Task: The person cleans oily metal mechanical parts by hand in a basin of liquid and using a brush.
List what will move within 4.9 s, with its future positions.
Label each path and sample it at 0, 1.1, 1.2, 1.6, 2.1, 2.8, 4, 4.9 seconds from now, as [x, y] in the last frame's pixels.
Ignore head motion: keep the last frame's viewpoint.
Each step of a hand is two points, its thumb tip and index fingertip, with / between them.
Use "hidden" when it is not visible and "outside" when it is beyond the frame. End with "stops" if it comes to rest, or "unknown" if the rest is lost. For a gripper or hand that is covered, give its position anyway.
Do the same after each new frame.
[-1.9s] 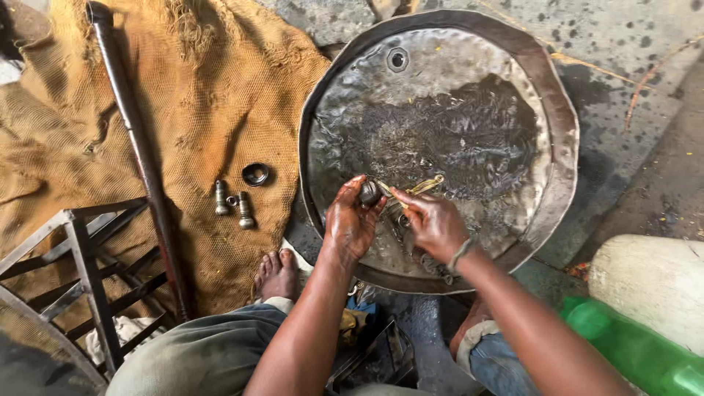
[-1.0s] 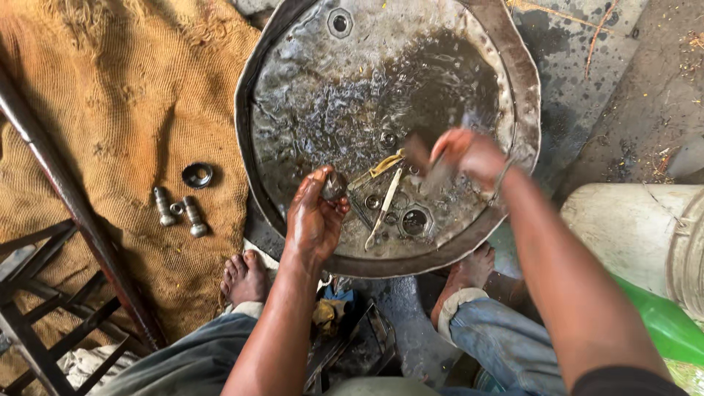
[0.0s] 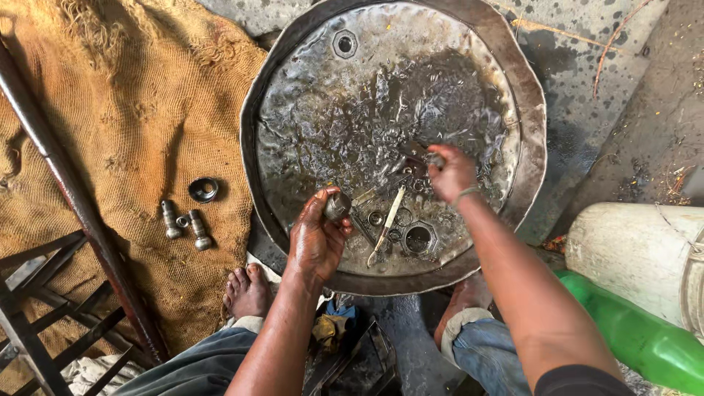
small cylindrical metal part: [337, 206] [341, 205] [341, 204] [349, 197] [368, 218] [403, 226] [372, 205] [388, 208]
small dark scouring pad: [431, 161] [462, 116] [435, 127] [356, 200] [378, 215] [422, 214] [405, 242] [401, 218]
left hand: [320, 194]/[335, 192] [323, 191]/[340, 192] [321, 188]/[341, 192] [343, 180]/[362, 182] [358, 200]/[376, 201] [383, 191]/[396, 194] [326, 179]/[376, 191] [366, 186]/[385, 191]
right hand: [433, 167]/[427, 147] [452, 130]/[456, 116] [443, 140]/[442, 126] [356, 214]/[354, 200] [371, 212]/[381, 210] [419, 196]/[417, 189] [398, 241]/[399, 221] [408, 241]/[416, 207]

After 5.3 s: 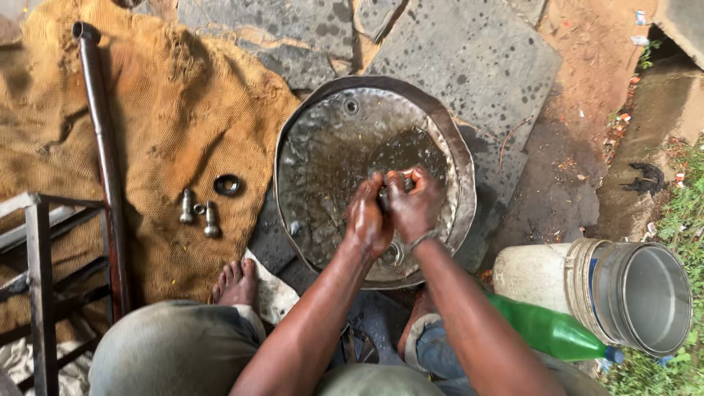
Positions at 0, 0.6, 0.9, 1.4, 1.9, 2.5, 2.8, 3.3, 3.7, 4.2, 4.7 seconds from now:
small cylindrical metal part: [384, 197] [387, 203] [388, 205] [387, 207] [381, 202] [377, 193] [379, 196] [372, 203] [378, 192] [370, 201] [366, 198]
small dark scouring pad: [403, 185] [393, 194] [401, 198] [401, 200] [396, 199] [389, 199] [391, 189] [385, 202] [387, 203] [382, 209] [375, 206]
left hand: [377, 175]/[384, 178] [382, 189]/[380, 181] [380, 190]/[380, 184] [380, 190]/[379, 182] [379, 185]/[378, 189] [367, 178]/[377, 181] [369, 181]/[376, 185] [366, 174]/[370, 189] [355, 166]/[374, 186] [347, 171]/[372, 189] [333, 168]/[358, 185]
right hand: [391, 177]/[399, 185] [392, 192]/[402, 187] [399, 191]/[411, 179] [404, 189]/[413, 182] [406, 185]/[403, 188] [382, 191]/[386, 195] [392, 182]/[397, 183] [386, 195]/[394, 196] [400, 193]/[403, 200] [385, 196]/[392, 199] [384, 190]/[387, 194]

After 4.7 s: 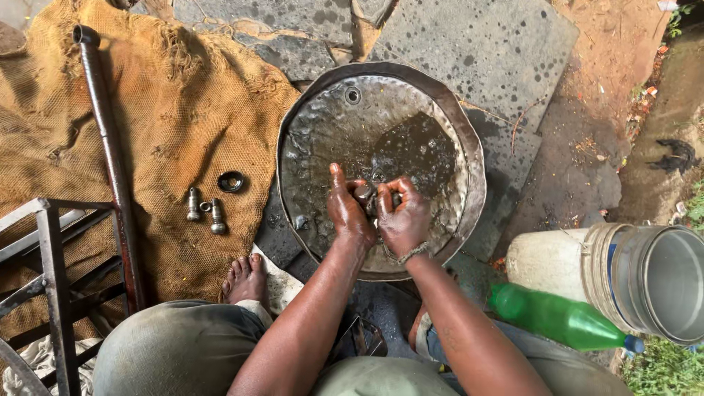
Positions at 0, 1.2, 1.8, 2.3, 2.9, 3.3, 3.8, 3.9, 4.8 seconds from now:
small cylindrical metal part: [365, 197] [370, 207] [377, 217] [378, 214] [373, 209] [368, 204] [364, 201] [352, 200] [337, 202]
cream toothbrush: hidden hidden hidden hidden hidden hidden [370, 228] [370, 228] [409, 199]
small dark scouring pad: [374, 205] [381, 207] [385, 193] [387, 198] [382, 203] [379, 205] hidden hidden hidden
left hand: [331, 168]/[357, 184] [347, 171]/[374, 185] [352, 174]/[378, 190] [370, 179]/[383, 189] [355, 174]/[360, 192] [356, 164]/[360, 178] [342, 167]/[353, 183] [333, 167]/[343, 182] [328, 187]/[334, 189]
right hand: [383, 188]/[386, 192] [378, 195]/[380, 200] [397, 177]/[400, 180] [389, 192]/[397, 189] [382, 197]/[389, 197] [380, 198]/[382, 199] [410, 207]/[413, 208] [403, 225]/[401, 222] [415, 205]/[409, 203]

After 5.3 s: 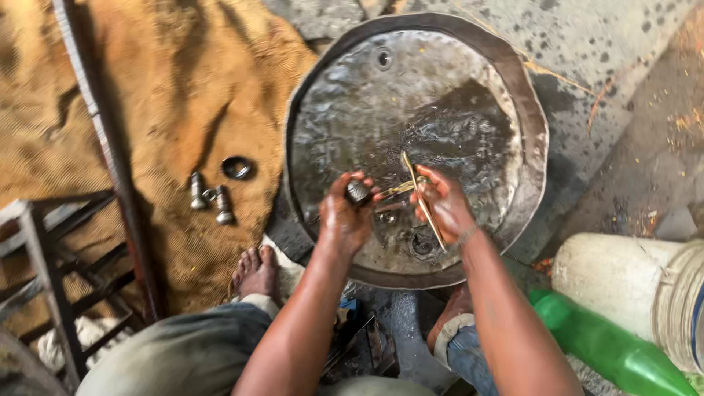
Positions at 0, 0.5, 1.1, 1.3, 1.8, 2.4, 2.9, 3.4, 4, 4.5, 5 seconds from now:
small cylindrical metal part: [357, 192] [370, 196] [372, 188] [372, 191] [374, 200] [379, 192] [370, 190] [365, 193] [349, 201] [360, 195] [374, 197]
cream toothbrush: [424, 202] [377, 223] [375, 223] [375, 229] [373, 246] [383, 235] [375, 233] [380, 232] [444, 191] [369, 221] [372, 243]
left hand: [344, 172]/[356, 176] [356, 174]/[366, 176] [359, 172]/[373, 172] [361, 171]/[374, 171] [363, 172]/[372, 175] [366, 163]/[378, 174] [351, 162]/[373, 174] [348, 169]/[364, 175] [343, 176]/[354, 188] [348, 174]/[357, 179] [355, 172]/[365, 179]
right hand: [421, 185]/[417, 165] [394, 215]/[382, 206] [399, 228]/[384, 201] [398, 231]/[382, 202] [399, 240]/[373, 217] [405, 230]/[397, 197] [398, 227]/[386, 205] [400, 236]/[387, 222] [444, 159]/[439, 160] [382, 229]/[376, 217] [391, 232]/[380, 206]

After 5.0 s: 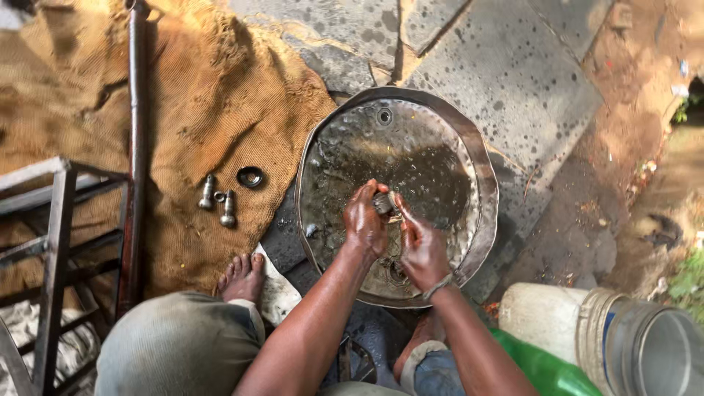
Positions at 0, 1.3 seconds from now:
right hand: [400, 227]/[394, 205] [404, 235]/[399, 221]

